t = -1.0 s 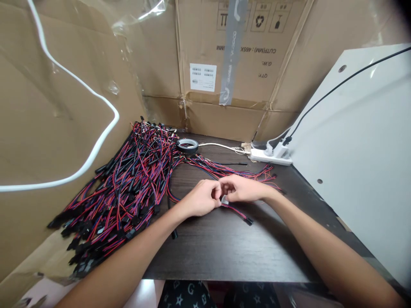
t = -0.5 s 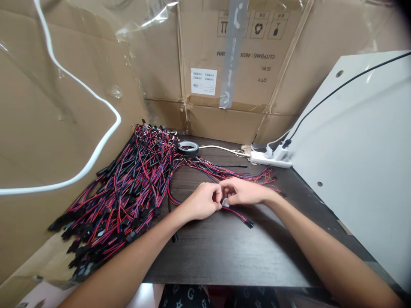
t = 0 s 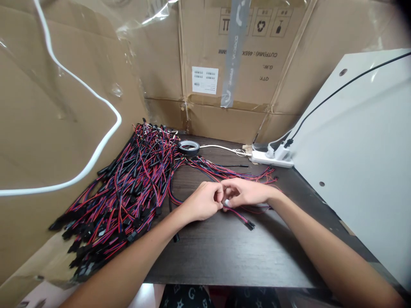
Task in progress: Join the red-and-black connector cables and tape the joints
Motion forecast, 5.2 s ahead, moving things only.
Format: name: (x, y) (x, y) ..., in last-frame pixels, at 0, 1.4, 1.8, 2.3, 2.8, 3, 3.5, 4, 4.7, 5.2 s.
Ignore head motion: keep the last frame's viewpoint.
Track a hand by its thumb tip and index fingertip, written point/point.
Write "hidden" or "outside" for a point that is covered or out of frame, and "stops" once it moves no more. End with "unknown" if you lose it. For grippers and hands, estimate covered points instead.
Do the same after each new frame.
red-and-black connector cable: (225, 206) (220, 193) (222, 192) (221, 195) stops
small piece of tape: (227, 203) (220, 189) (220, 187) (219, 184) (218, 184) (218, 184) (220, 187) (220, 188) (220, 189) (219, 191)
left hand: (220, 205)/(219, 203) (219, 193)/(215, 192) (221, 195)/(219, 194) (216, 196)/(219, 200) stops
right hand: (229, 208)/(220, 200) (221, 191)/(221, 193) (224, 187)/(220, 190) (221, 185)/(221, 189) (220, 186)/(217, 190) (220, 187)/(219, 190) (219, 191)/(222, 194) (219, 192)/(222, 196) (218, 194)/(222, 196) (219, 196)/(221, 196)

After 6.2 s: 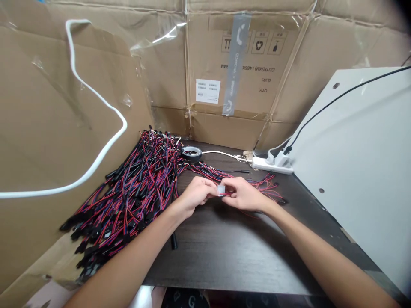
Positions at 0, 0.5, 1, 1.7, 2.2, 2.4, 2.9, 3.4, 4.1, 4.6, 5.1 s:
left hand: (219, 195)/(214, 197) (221, 194)/(217, 195) (225, 194)/(220, 197) (224, 190)/(221, 193) (221, 186)/(212, 192) (223, 192)/(216, 196) (221, 193)/(217, 192) (217, 187)/(218, 193) (222, 190)/(220, 188) (222, 190)/(220, 194) (221, 190)/(218, 195)
right hand: (225, 199)/(222, 197) (220, 196)/(225, 196) (222, 196)/(228, 195) (223, 192)/(225, 188) (228, 193)/(225, 194) (229, 193)/(224, 195) (227, 190)/(224, 191) (220, 183)/(223, 186) stops

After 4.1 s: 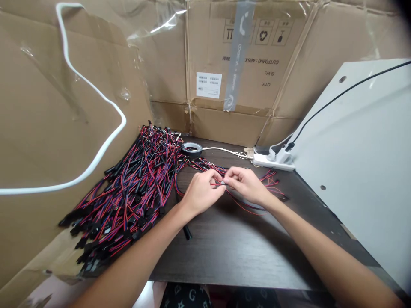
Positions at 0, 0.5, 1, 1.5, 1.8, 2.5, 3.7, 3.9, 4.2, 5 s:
right hand: (223, 180)/(227, 184) (223, 179)/(227, 183) (224, 181)/(226, 184) (222, 189)/(222, 191) (221, 192)/(223, 193) (226, 176)/(224, 179) (225, 184)/(229, 190) (225, 184)/(227, 187) (224, 182)/(225, 184) (222, 184)/(222, 186)

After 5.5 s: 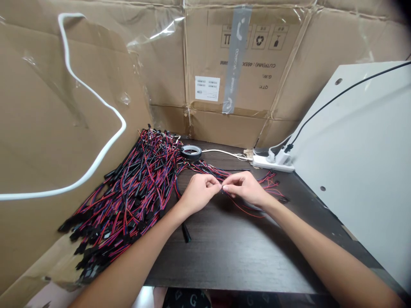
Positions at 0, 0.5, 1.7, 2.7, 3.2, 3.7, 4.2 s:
left hand: (221, 186)/(221, 191) (220, 190)/(220, 196) (215, 176)/(217, 190) (214, 173)/(219, 191) (215, 178)/(217, 191) (211, 193)/(218, 190) (207, 186)/(207, 193)
right hand: (223, 189)/(223, 191) (223, 191)/(221, 196) (240, 166)/(231, 180) (237, 195)/(236, 195) (251, 167)/(251, 169) (255, 164)/(255, 166) (254, 180)/(254, 182)

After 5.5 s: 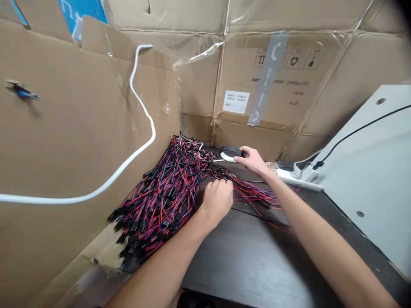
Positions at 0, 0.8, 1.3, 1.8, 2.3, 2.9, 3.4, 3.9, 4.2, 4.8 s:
roll of black tape: (231, 154) (246, 171) (249, 170) (250, 167) (247, 171) (250, 170) (252, 172) (246, 169) (244, 165) (247, 161)
left hand: (231, 187)/(229, 189) (251, 185)/(246, 178) (254, 186)/(251, 179) (252, 182)/(250, 176) (248, 175)/(249, 184) (253, 181)/(254, 177) (256, 189)/(261, 171) (243, 183)/(249, 161) (234, 177)/(227, 159) (235, 174)/(226, 170)
right hand: (235, 158)/(234, 156) (243, 164)/(237, 162) (244, 165)/(236, 162) (243, 165)/(245, 170) (244, 166)/(245, 170) (243, 168)/(245, 172) (245, 169)/(246, 172) (243, 169)/(240, 170) (246, 163)/(242, 166) (244, 160)/(243, 165)

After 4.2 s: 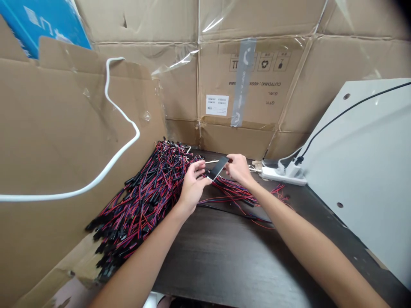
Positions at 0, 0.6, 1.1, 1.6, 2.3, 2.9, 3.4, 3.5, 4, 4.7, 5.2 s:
roll of black tape: (218, 168) (222, 164) (222, 163) (221, 165) (210, 174) (212, 178) (211, 180) (211, 181) (208, 179) (209, 183) (208, 180)
left hand: (213, 180)/(206, 163) (213, 177)/(206, 173) (216, 177)/(208, 185) (216, 176)/(213, 182) (210, 171)/(216, 175) (206, 167)/(213, 177) (217, 175)/(217, 182) (218, 178)/(218, 184) (213, 178)/(209, 189) (214, 181)/(210, 193) (213, 178)/(205, 193)
right hand: (227, 165)/(224, 168) (226, 162)/(225, 167) (225, 163)/(225, 165) (218, 173)/(221, 173) (222, 166)/(221, 157) (213, 167)/(210, 171) (213, 168)/(210, 165) (214, 168)/(213, 169) (215, 176)/(217, 172) (220, 182)/(219, 185) (218, 181)/(216, 184)

